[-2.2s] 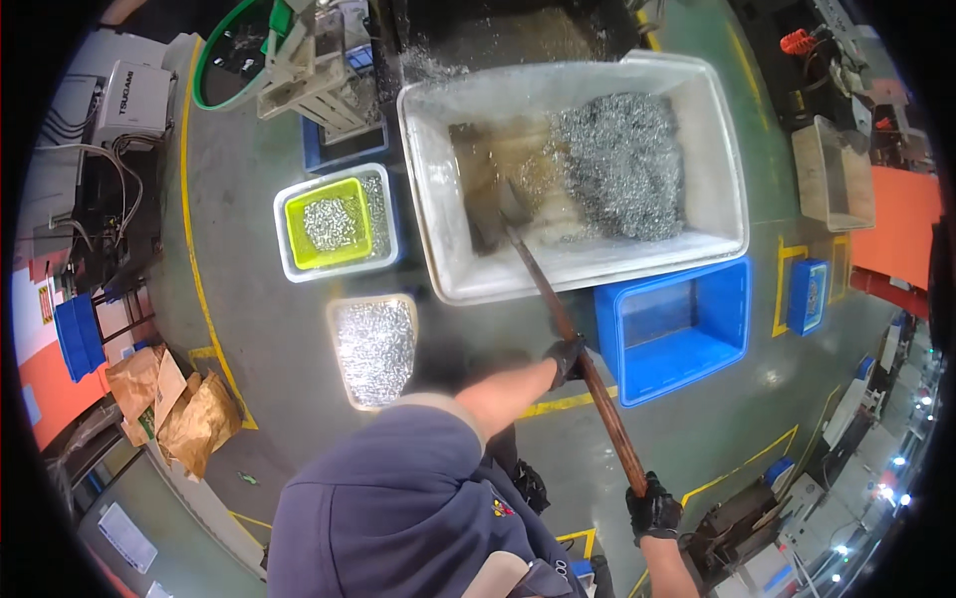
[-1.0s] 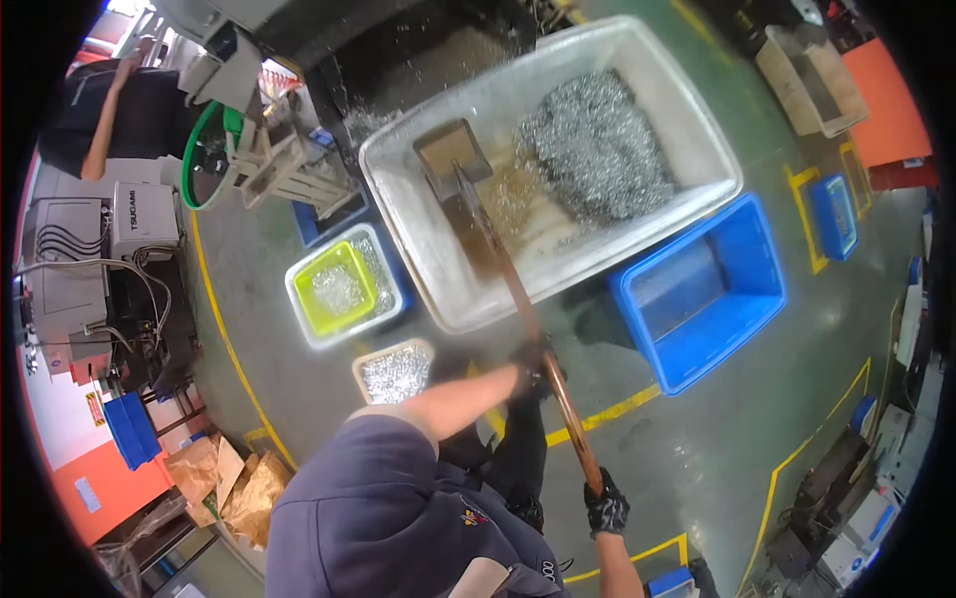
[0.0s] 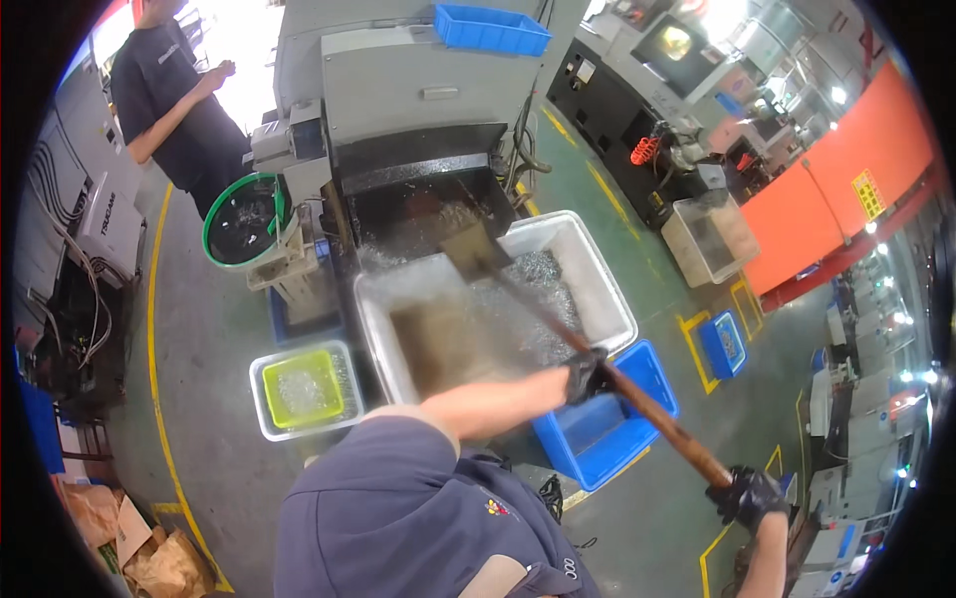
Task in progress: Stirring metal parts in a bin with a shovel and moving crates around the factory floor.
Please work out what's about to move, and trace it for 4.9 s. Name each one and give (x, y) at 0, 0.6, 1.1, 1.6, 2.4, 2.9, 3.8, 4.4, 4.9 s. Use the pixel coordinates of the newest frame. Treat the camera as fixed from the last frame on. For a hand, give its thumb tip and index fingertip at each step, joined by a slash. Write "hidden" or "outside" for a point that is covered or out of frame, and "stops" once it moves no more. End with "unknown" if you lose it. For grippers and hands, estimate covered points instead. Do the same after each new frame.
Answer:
wooden-handled metal shovel: (565, 335) (548, 396) (524, 399) (543, 374) (540, 374) (537, 374) (555, 382) (553, 362) (520, 271)
black metal chute lid: (415, 152) (415, 152) (415, 152) (415, 152) (426, 151) (420, 194) (424, 206) stops
left hand: (612, 346)/(617, 365) (592, 432)/(598, 447) (566, 416)/(572, 431) (523, 326)/(512, 328) (448, 139)/(439, 122) (437, 195)/(429, 181) (535, 374)/(534, 385) (563, 367)/(557, 346) (541, 255)/(533, 252)
right hand: (713, 495)/(719, 493) (666, 556)/(683, 535) (653, 526)/(668, 501) (669, 429)/(674, 401) (669, 433)/(677, 416) (664, 441)/(670, 433) (673, 433)/(676, 407) (665, 370)/(663, 355) (665, 309)/(662, 287)

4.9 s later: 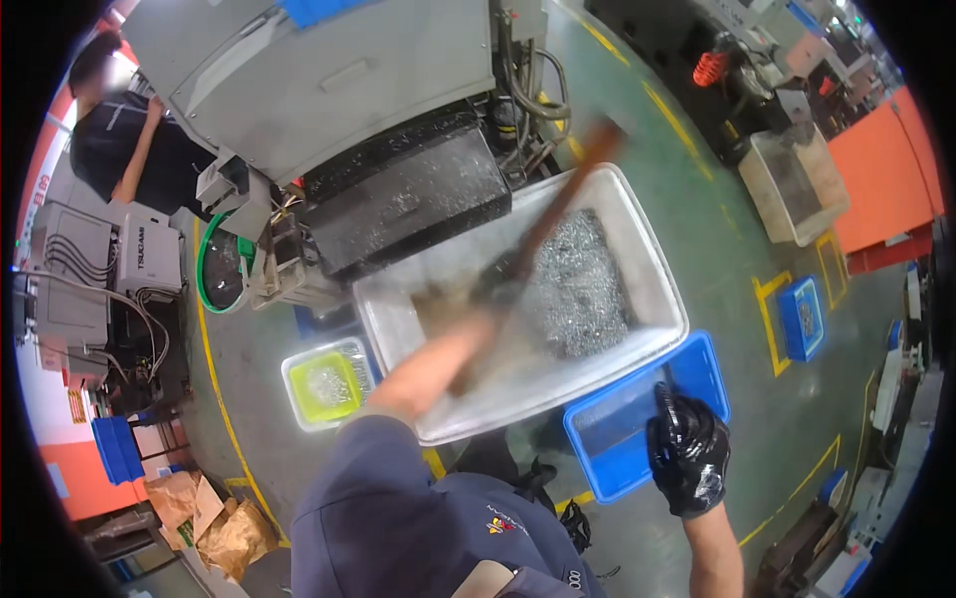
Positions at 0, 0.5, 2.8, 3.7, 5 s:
wooden-handled metal shovel: (511, 281) (404, 216) (428, 255) stops
left hand: (525, 272)/(519, 262) (407, 196)/(397, 205) (633, 416)/(627, 416) (731, 411)/(728, 410) (717, 337)/(718, 331)
right hand: (662, 428)/(665, 395) (656, 458)/(663, 442) (642, 594)/(637, 590) (764, 522)/(759, 522) (793, 212)/(793, 217)

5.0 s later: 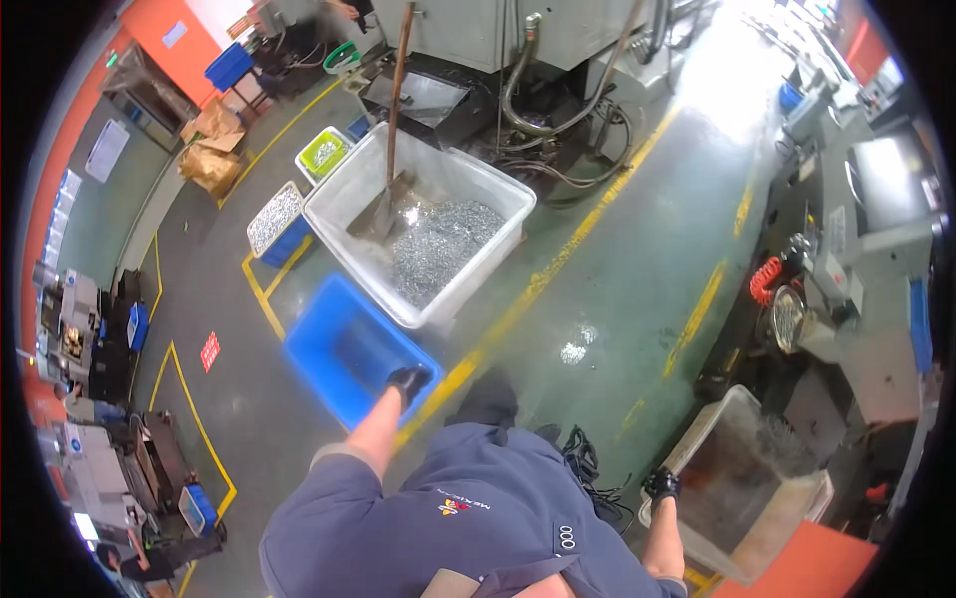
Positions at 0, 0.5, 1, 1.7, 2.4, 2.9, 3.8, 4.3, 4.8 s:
left hand: (422, 362)/(433, 369) (429, 303)/(439, 310) (451, 285)/(454, 286) (434, 154)/(434, 161) (434, 132)/(438, 135) (446, 162)/(451, 165) (475, 216)/(463, 207) (498, 348)/(484, 337) (688, 428)/(682, 424)
right hand: (658, 471)/(653, 474) (646, 329)/(634, 337) (628, 217)/(623, 227) (489, 136)/(479, 131) (476, 106)/(476, 112) (486, 148)/(485, 153) (501, 216)/(494, 223) (514, 328)/(512, 340) (498, 220)/(512, 220)

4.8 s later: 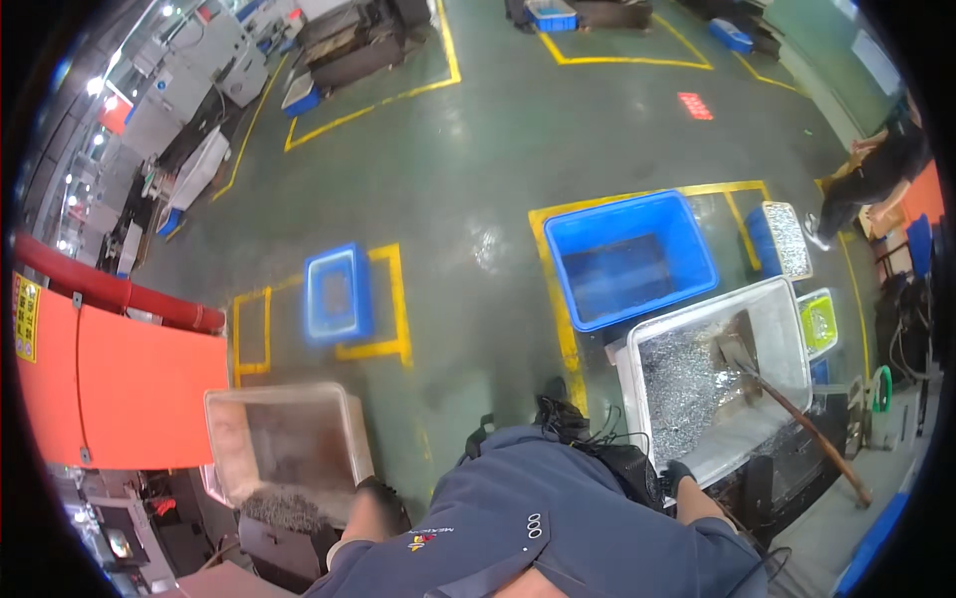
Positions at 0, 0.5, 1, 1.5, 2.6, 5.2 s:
left hand: (376, 477)/(384, 475) (417, 472)/(416, 463) (346, 348)/(356, 345) (324, 267)/(335, 268) (263, 242)/(266, 242) (154, 227)/(158, 226)
right hand: (667, 461)/(657, 472) (633, 318)/(630, 329) (556, 316)/(553, 319) (494, 202)/(497, 210) (310, 134)/(312, 137) (192, 179)/(194, 182)

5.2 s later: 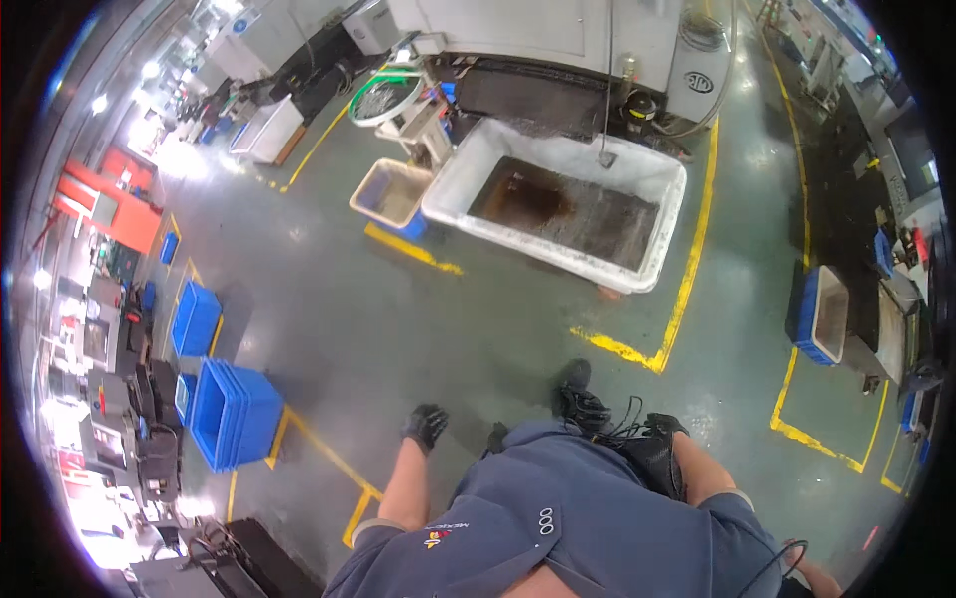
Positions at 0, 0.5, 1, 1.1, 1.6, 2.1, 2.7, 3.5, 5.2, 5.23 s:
tangled clump of metal shavings: hidden (531, 123) (531, 123) (531, 123) (531, 123) (531, 123) (533, 127) (600, 184) hidden hidden
left hand: (421, 405)/(437, 403) (455, 322)/(464, 323) (465, 188)/(468, 196) (480, 173)/(485, 180) (515, 118)/(522, 123) (518, 95)/(526, 100) (516, 85)/(525, 90) (515, 92)/(521, 99) (497, 191)/(504, 198) (507, 191)/(513, 197)
right hand: (651, 410)/(646, 413) (674, 358)/(667, 366) (618, 296)/(612, 311) (619, 284)/(613, 301) (568, 236)/(568, 236) (538, 138)/(536, 143) (531, 139)/(533, 142) (609, 220)/(609, 221) (496, 399)/(485, 395) (482, 406)/(472, 400)

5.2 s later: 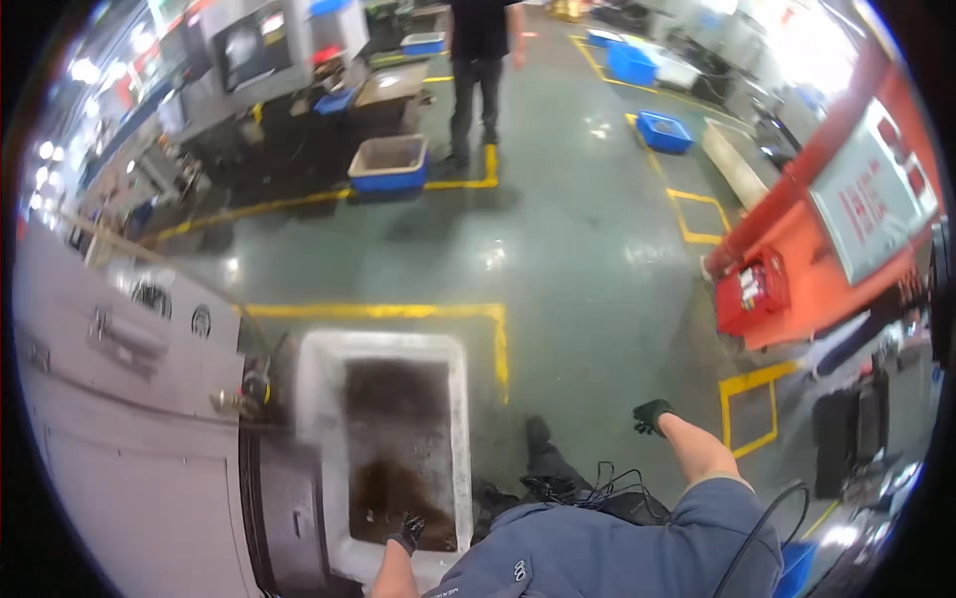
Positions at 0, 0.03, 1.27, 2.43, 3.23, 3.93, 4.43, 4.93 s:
left hand: (419, 530)/(421, 521) (414, 521)/(417, 513) (573, 212)/(573, 212) (651, 127)/(651, 127) (714, 121)/(715, 124) (756, 134)/(758, 137) (773, 137)/(775, 137) (775, 140)/(776, 141)
right hand: (629, 413)/(631, 424) (640, 419)/(641, 430) (714, 340)/(708, 345) (732, 223)/(728, 228) (764, 187)/(760, 190) (755, 157)/(753, 166) (764, 156)/(762, 159) (772, 162)/(769, 165)

